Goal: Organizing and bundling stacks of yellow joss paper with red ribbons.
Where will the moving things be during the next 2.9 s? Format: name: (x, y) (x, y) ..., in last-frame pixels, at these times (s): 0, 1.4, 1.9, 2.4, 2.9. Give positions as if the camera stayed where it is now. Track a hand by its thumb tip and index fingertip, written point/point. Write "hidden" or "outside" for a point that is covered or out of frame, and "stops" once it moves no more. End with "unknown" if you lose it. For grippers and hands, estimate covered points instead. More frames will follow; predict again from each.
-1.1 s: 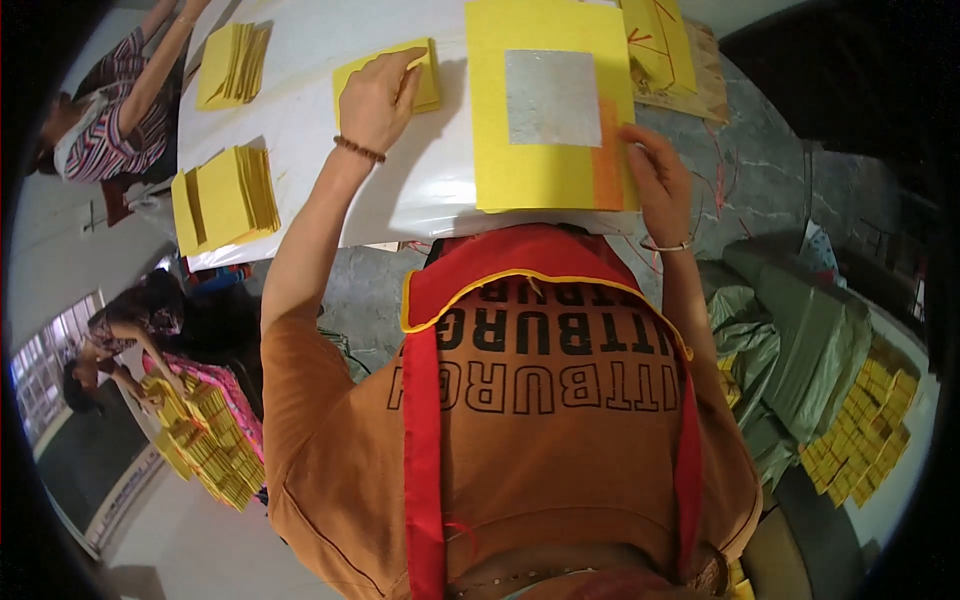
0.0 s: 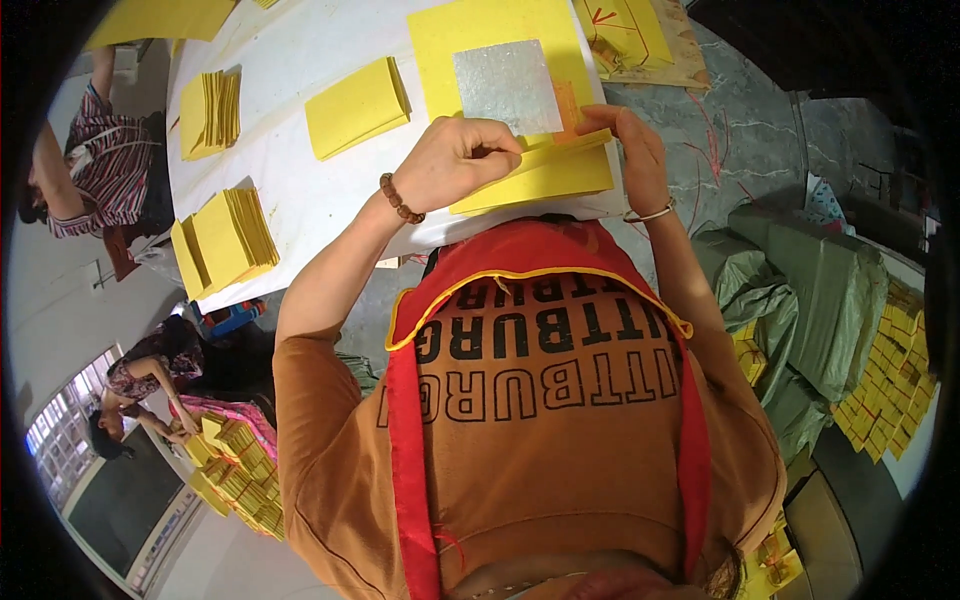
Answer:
yellow joss paper sheet with silver foil square: (510, 93) (509, 129) (504, 102) (505, 97) (509, 91)
left hand: (509, 161)/(512, 162) (457, 184)/(464, 157) (445, 117)/(434, 117) (447, 105)/(444, 116) (506, 145)/(514, 104)
right hand: (623, 115)/(585, 109) (581, 183)/(561, 156) (562, 124)/(559, 95) (561, 107)/(559, 75) (554, 104)/(557, 74)

